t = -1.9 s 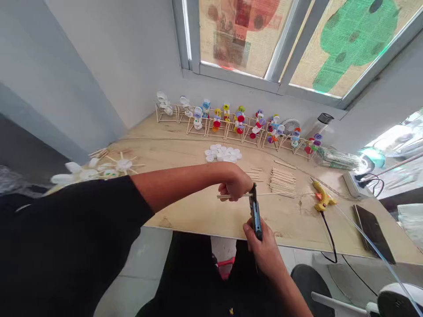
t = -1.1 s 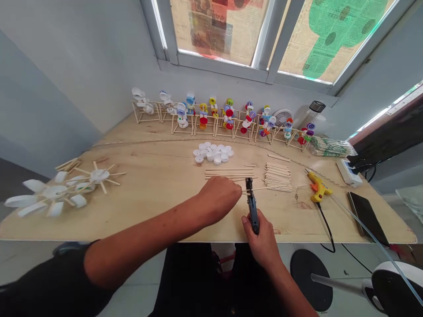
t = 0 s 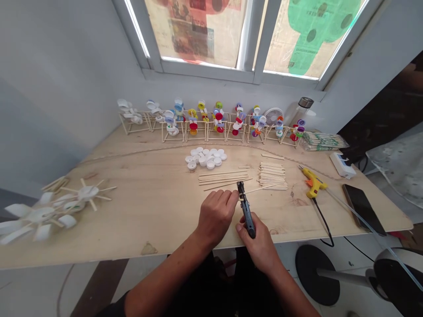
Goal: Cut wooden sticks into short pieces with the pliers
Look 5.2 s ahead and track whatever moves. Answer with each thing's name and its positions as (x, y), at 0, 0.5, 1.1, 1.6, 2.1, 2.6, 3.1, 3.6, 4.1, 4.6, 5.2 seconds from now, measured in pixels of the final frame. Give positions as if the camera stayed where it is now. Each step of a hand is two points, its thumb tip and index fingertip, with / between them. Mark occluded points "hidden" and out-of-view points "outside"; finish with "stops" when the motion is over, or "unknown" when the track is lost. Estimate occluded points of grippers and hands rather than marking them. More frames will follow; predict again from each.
black cutting pliers: (246, 210) (243, 217) (240, 224) (237, 229) (236, 231) (236, 229) (235, 225) (234, 217) (233, 222) (231, 228) (232, 221)
thin wooden stick: (251, 191) (249, 195) (246, 200) (243, 207) (243, 209) (242, 207) (241, 204) (240, 196) (239, 200) (238, 206) (238, 199)
left hand: (234, 198)/(235, 198) (228, 205)/(233, 201) (225, 211)/(228, 208) (221, 219)/(224, 223) (220, 222)/(220, 231) (221, 218)/(219, 229) (221, 213)/(219, 223) (220, 205)/(222, 209) (216, 211)/(223, 211) (218, 215)/(214, 227) (216, 210)/(220, 209)
right hand: (240, 226)/(240, 226) (239, 234)/(240, 231) (238, 240)/(239, 233) (238, 246)/(237, 235) (238, 248)/(237, 235) (237, 244)/(237, 235) (234, 238)/(237, 236) (232, 229)/(238, 231) (233, 236)/(237, 234) (233, 242)/(236, 239) (230, 236)/(235, 238)

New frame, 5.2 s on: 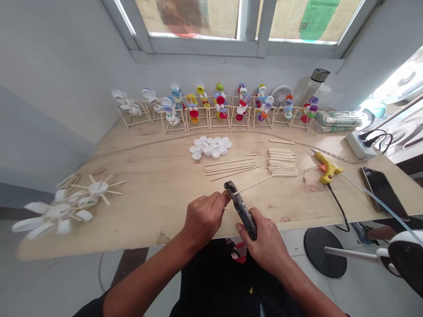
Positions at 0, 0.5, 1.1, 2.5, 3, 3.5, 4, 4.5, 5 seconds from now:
black cutting pliers: (242, 210) (243, 218) (243, 214) (244, 210) (243, 211) (241, 205) (242, 203) (241, 202) (248, 196)
thin wooden stick: (248, 188) (248, 196) (249, 190) (250, 187) (249, 189) (247, 183) (249, 182) (248, 179) (272, 186)
left hand: (226, 202)/(229, 200) (229, 208)/(231, 217) (230, 205)/(232, 211) (231, 203)/(233, 203) (232, 202)/(230, 214) (231, 195)/(235, 200) (233, 192)/(235, 197) (232, 188)/(233, 195) (228, 191)/(230, 196)
right hand: (242, 225)/(247, 228) (242, 233)/(248, 233) (243, 228)/(249, 229) (245, 225)/(251, 228) (244, 226)/(250, 228) (242, 218)/(245, 220) (243, 215)/(247, 217) (242, 213)/(247, 215) (245, 212)/(250, 217)

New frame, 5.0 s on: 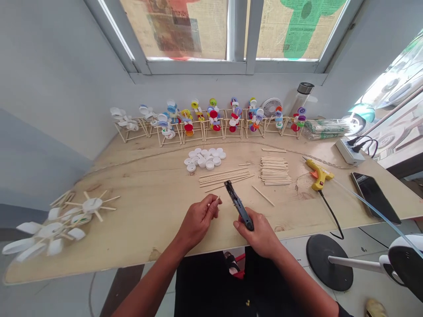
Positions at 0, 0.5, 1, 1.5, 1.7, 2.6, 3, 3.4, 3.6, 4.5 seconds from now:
black cutting pliers: (239, 207) (271, 217) (275, 219) (276, 217) (280, 217) (282, 216) (283, 218) (281, 217) (280, 217) (269, 219)
left hand: (219, 203)/(221, 208) (262, 195)/(260, 198) (266, 195)/(264, 196) (277, 195)/(273, 195) (281, 191)/(278, 190) (267, 190)/(269, 188) (269, 185)/(270, 187) (267, 184)/(267, 185) (257, 182)/(257, 182) (218, 172)/(219, 172)
right hand: (237, 224)/(242, 228) (259, 233)/(259, 236) (264, 235)/(263, 239) (264, 234)/(262, 235) (268, 232)/(266, 235) (271, 231)/(269, 234) (272, 233)/(271, 236) (270, 233)/(269, 235) (269, 233)/(267, 234) (258, 235)/(258, 237)

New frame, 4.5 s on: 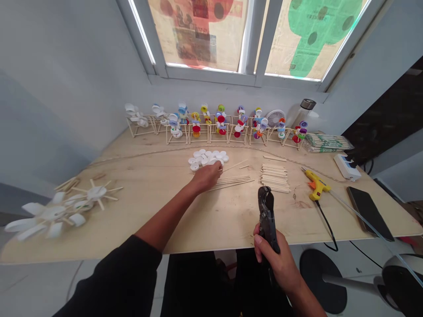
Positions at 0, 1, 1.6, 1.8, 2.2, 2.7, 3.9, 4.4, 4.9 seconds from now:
black cutting pliers: (267, 220) (260, 221) (259, 221) (257, 220) (255, 212) (256, 214) (270, 218) (268, 216) (264, 218)
thin wooden stick: (225, 170) (204, 177) (204, 181) (205, 186) (210, 206) (215, 203) (209, 185) stops
left hand: (220, 173)/(222, 174) (214, 193)/(214, 191) (217, 195)/(221, 198) (218, 198)/(224, 202) (222, 205)/(230, 210) (228, 204)/(236, 211) (212, 195)/(212, 199) stops
right hand: (256, 235)/(255, 238) (248, 236)/(247, 238) (246, 236)/(245, 236) (245, 236)/(244, 235) (239, 227)/(241, 223) (238, 229)/(240, 234) (254, 229)/(254, 225) (253, 228)/(253, 224) (249, 232)/(249, 226)

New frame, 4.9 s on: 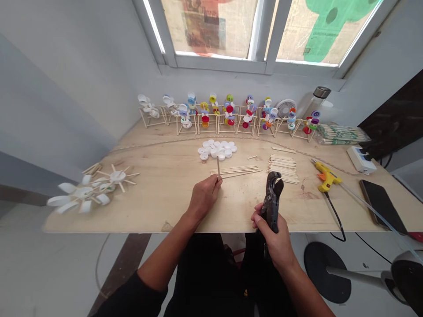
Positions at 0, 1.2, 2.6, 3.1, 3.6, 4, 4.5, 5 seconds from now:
black cutting pliers: (272, 204) (260, 211) (252, 207) (256, 203) (256, 201) (257, 199) (257, 198) (256, 203)
thin wooden stick: (219, 169) (259, 191) (262, 189) (262, 185) (260, 184) (253, 184) (261, 182) (261, 185)
left hand: (221, 182)/(221, 186) (237, 203)/(232, 210) (233, 196)/(235, 203) (233, 190)/(237, 192) (238, 188)/(243, 182) (214, 173)/(218, 166) (245, 189)/(247, 184) (240, 188)/(243, 188)
right hand: (257, 216)/(256, 211) (254, 227)/(252, 220) (248, 220)/(252, 225) (249, 214)/(253, 221) (248, 211)/(252, 219) (249, 210)/(252, 218) (249, 209)/(251, 217) (247, 215)/(250, 221)

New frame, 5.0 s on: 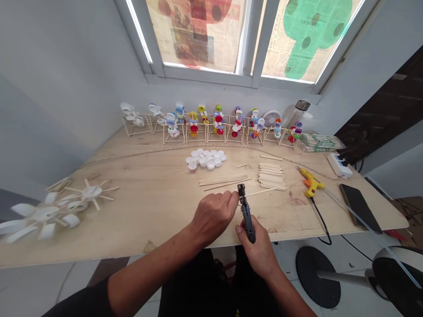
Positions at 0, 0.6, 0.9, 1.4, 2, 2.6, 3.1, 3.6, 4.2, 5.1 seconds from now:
black cutting pliers: (247, 214) (243, 217) (241, 218) (239, 219) (240, 218) (239, 215) (240, 219) stops
left hand: (230, 199)/(233, 199) (226, 204)/(229, 205) (225, 207)/(229, 211) (227, 206)/(225, 213) (227, 206)/(228, 212) (226, 203)/(226, 205) (229, 206)/(225, 218) (224, 205)/(225, 204) (228, 207)/(226, 220) (228, 206)/(227, 221)

